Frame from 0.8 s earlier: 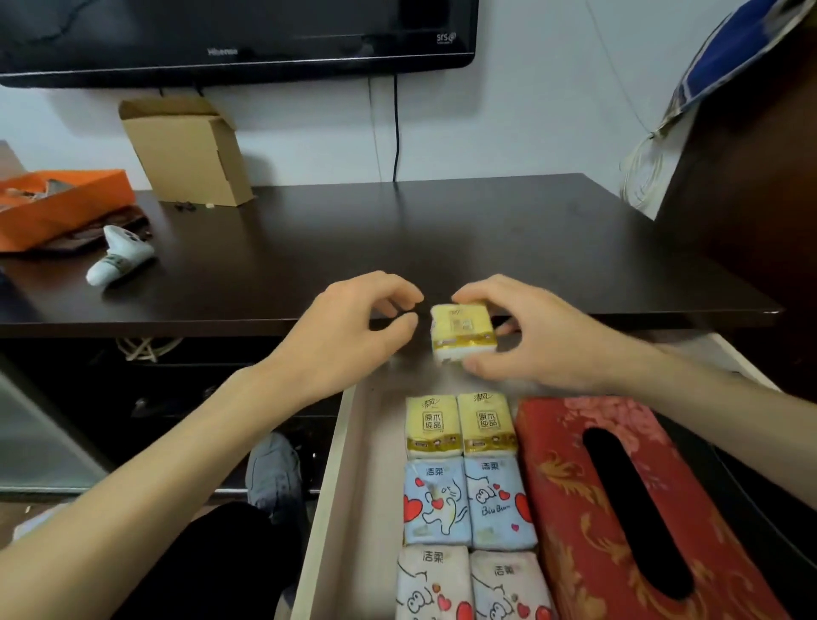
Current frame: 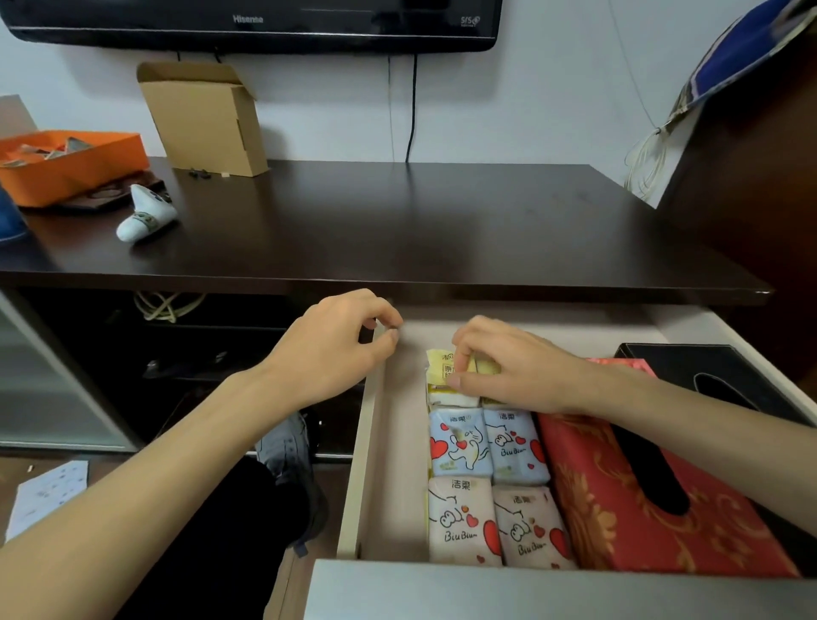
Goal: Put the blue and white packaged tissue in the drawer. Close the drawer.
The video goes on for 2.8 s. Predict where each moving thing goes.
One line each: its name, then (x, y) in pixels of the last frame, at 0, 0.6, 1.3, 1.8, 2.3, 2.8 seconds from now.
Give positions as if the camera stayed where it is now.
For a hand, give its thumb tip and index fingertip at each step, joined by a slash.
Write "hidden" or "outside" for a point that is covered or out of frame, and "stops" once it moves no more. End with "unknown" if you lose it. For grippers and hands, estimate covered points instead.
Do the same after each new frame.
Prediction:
yellow tissue pack: (451, 376) (531, 394) (531, 394) hidden hidden hidden
dark wooden drawer with silver handle: (574, 467) (607, 470) (567, 416) (542, 352) (545, 366) (523, 337)
left hand: (394, 330)/(402, 327) outside/(540, 573) (482, 528)/(475, 456) (465, 390)/(453, 337) (427, 446)/(404, 384) (423, 384)/(411, 319)
right hand: (449, 379)/(461, 376) outside/(645, 526) (663, 531)/(674, 422) (603, 397)/(640, 340) (647, 436)/(714, 389) (600, 372)/(646, 323)

